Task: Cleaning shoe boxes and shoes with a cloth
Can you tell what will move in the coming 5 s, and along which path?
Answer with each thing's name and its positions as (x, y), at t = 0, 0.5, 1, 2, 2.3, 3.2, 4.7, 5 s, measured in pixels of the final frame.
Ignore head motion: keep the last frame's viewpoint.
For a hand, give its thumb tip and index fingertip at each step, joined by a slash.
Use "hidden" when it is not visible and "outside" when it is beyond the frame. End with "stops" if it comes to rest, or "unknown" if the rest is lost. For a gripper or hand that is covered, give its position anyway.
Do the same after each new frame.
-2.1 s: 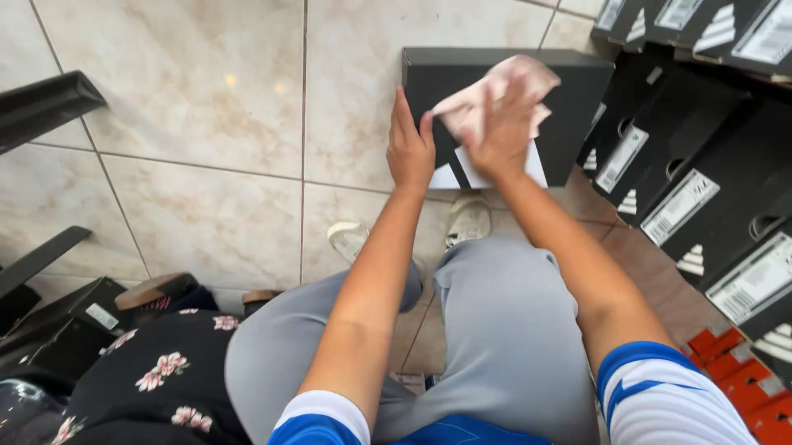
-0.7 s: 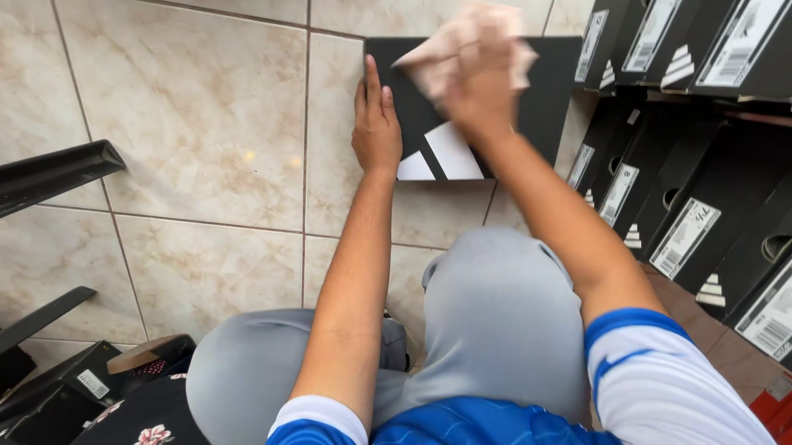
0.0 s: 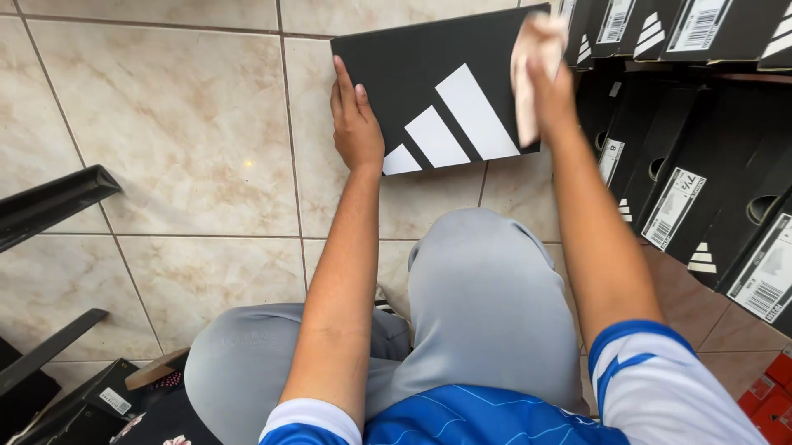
black Adidas shoe box: (443, 91) (442, 79) (406, 72) (416, 53) (399, 23) (403, 113) (400, 94) (397, 87)
pale pink cloth: (535, 72) (543, 93) (468, 90) (501, 118) (515, 26) (520, 111) (317, 115) (467, 155)
left hand: (360, 89)/(338, 62) (364, 88)/(343, 31) (381, 95)/(334, 53) (374, 61)/(298, 25) (368, 59)/(296, 33) (259, 181)/(261, 126) (303, 168)/(283, 111) (300, 164)/(282, 106)
right hand: (533, 63)/(531, 58) (546, 92)/(548, 83) (466, 98)/(457, 83) (499, 119)/(487, 115) (521, 24)/(501, 21) (501, 133)/(480, 78) (339, 141)/(321, 120) (475, 173)/(460, 157)

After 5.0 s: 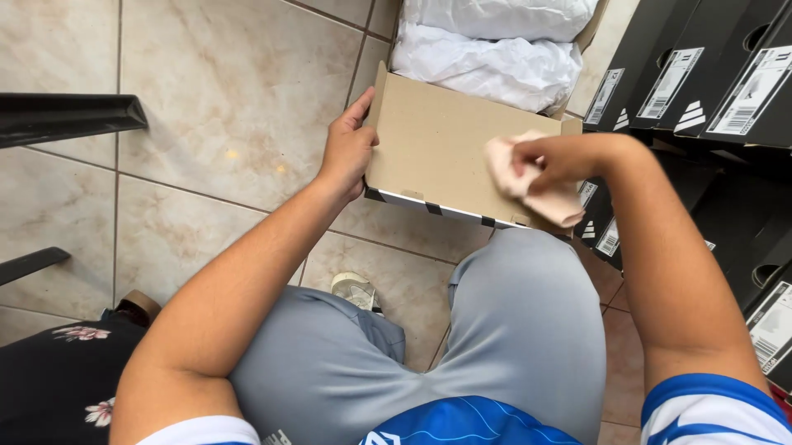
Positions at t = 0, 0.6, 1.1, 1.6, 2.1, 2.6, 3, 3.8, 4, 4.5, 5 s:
black Adidas shoe box: (483, 101) (496, 89) (493, 58) (471, 137) (466, 107) (507, 323) hidden hidden hidden hidden hidden
pale pink cloth: (530, 177) (698, 119) (566, 131) (538, 210) (553, 206) outside hidden hidden hidden hidden hidden
left hand: (370, 147)/(368, 90) (374, 75)/(382, 44) (417, 41)/(397, 7) (420, 102)/(399, 94) (373, 65)/(371, 49) unknown
right hand: (535, 194)/(520, 178) (730, 141)/(687, 127) (584, 82)/(588, 82) (531, 164)/(533, 161) (562, 144)/(550, 136) (783, 362)/(700, 298) unknown

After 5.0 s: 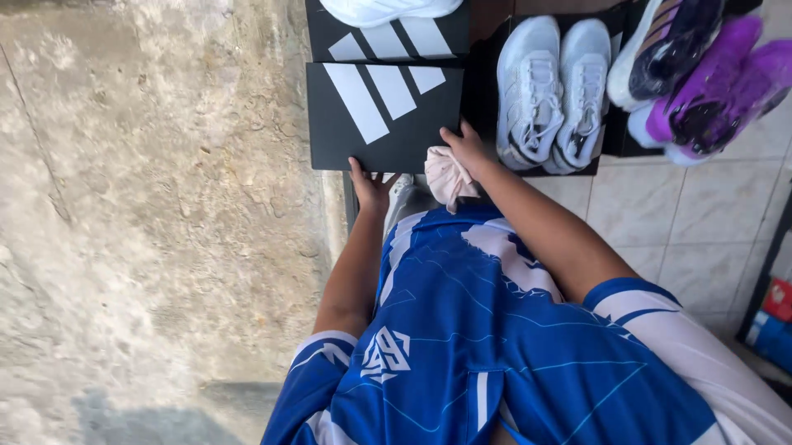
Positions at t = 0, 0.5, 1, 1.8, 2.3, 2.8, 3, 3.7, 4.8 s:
black Adidas shoe box: (384, 117) (385, 103) (385, 95) (371, 114) stops
pale pink cloth: (448, 176) (452, 171) (450, 174) (705, 209) (774, 158) (782, 136) outside outside (641, 138)
plastic-wrapped pair of purple sneakers: (715, 96) (715, 96) (715, 96) (715, 96) (720, 96) (726, 100) outside (764, 112) (620, 113)
left hand: (349, 154)/(353, 158) (330, 136)/(306, 148) (323, 130)/(318, 124) (651, 112)/(659, 89) (691, 132)/(660, 100) (702, 152)/(664, 114) (768, 179)/(733, 112) (741, 157)/(719, 125) (599, 205)/(575, 167)
right hand: (435, 129)/(455, 120) (451, 121)/(464, 125) (448, 124)/(457, 135) (778, 200)/(740, 177) (788, 160)/outside (779, 119)/outside outside outside (605, 179)/(612, 169)

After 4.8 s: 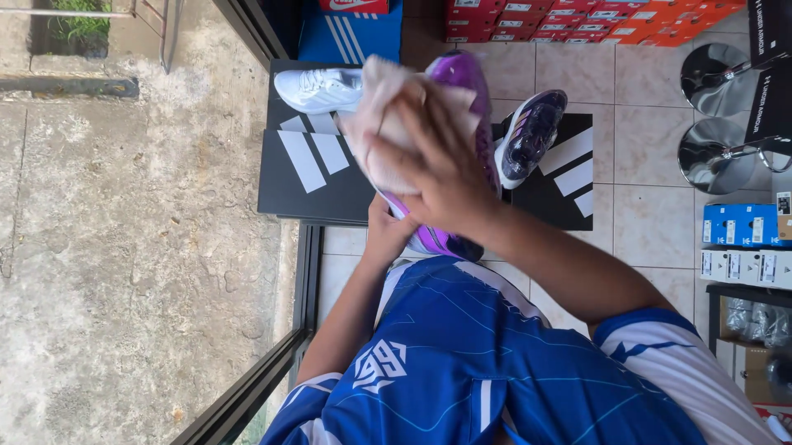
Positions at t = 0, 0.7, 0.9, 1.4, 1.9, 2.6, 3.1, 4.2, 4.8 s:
pale pink cloth: (398, 124) (438, 149) (489, 54) (515, 76) (515, 136) (588, 126) (533, 146) (477, 159) (498, 157)
plastic-wrapped pair of purple sneakers: (445, 148) (370, 119) (421, 145) (400, 118) (406, 110) (465, 101) (417, 119) (425, 125) (405, 114)
left hand: (429, 212)/(415, 186) (379, 185)/(377, 167) (399, 205)/(407, 177) (377, 176)/(390, 151) (415, 161)/(403, 136) (461, 209)/(430, 132) (361, 129)/(374, 104) (417, 171)/(372, 143) (396, 163)/(344, 140)
right hand: (396, 165)/(369, 135) (451, 201)/(433, 169) (479, 107)/(487, 48) (494, 129)/(493, 82) (502, 190)/(505, 155) (502, 185)/(541, 137) (514, 179)/(508, 156) (471, 193)/(483, 143) (490, 168)/(489, 141)

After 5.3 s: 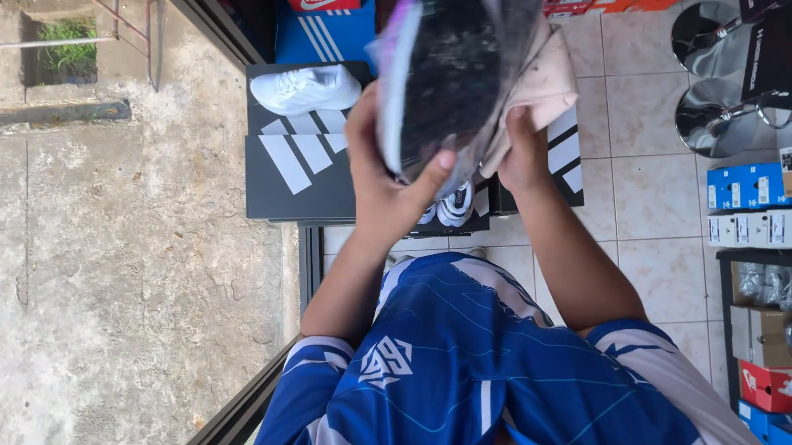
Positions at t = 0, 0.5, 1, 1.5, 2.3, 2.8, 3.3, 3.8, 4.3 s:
pale pink cloth: (538, 93) (429, 184) (388, 210) (428, 140) hidden hidden (448, 187) (408, 190) (351, 155)
plastic-wrapped pair of purple sneakers: (452, 87) (429, 157) (398, 143) (373, 137) (482, 139) (465, 171) (396, 160) (305, 169) (302, 177)
left hand: (453, 161)/(377, 95) (408, 218)/(392, 145) (384, 218)/(380, 164) (359, 204)/(364, 161) (429, 191)/(380, 105) (401, 186)/(407, 158) (352, 196)/(353, 163) (298, 206)/(287, 203) (312, 198)/(304, 207)
right hand: (512, 117)/(510, 79) (422, 224)/(443, 152) (411, 241)/(401, 212) (437, 184)/(437, 142) (441, 181)/(424, 127) (538, 139)/(509, 108) (454, 232)/(449, 175) (417, 169)/(420, 166) (342, 159)/(347, 147)

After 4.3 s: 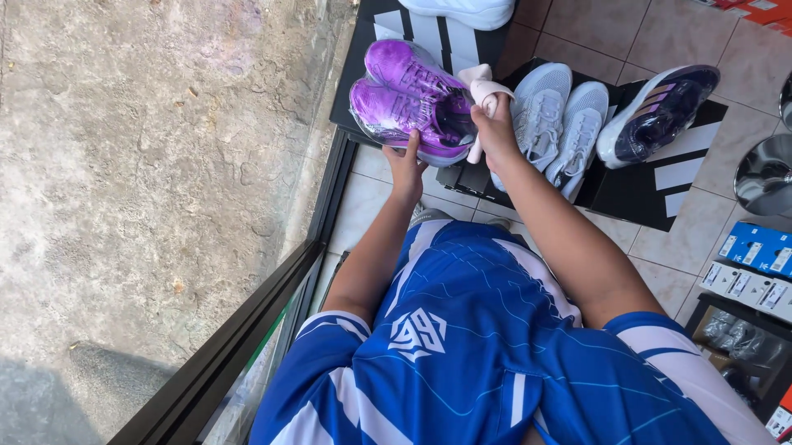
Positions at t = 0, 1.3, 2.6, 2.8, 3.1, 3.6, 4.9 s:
pale pink cloth: (485, 101) (696, 212) outside outside (731, 236) (656, 189) outside
plastic-wrapped navy sneaker: (657, 115) (687, 102) outside (769, 209) (721, 193) (682, 187) outside
left hand: (416, 130)/(393, 132) (657, 155)/(661, 107) outside (763, 208)/(758, 188) (700, 219)/(690, 163) (666, 216)/(660, 178) outside
right hand: (473, 102)/(484, 90) (735, 217)/(710, 201) outside outside (791, 204)/outside (637, 245)/(647, 213) outside

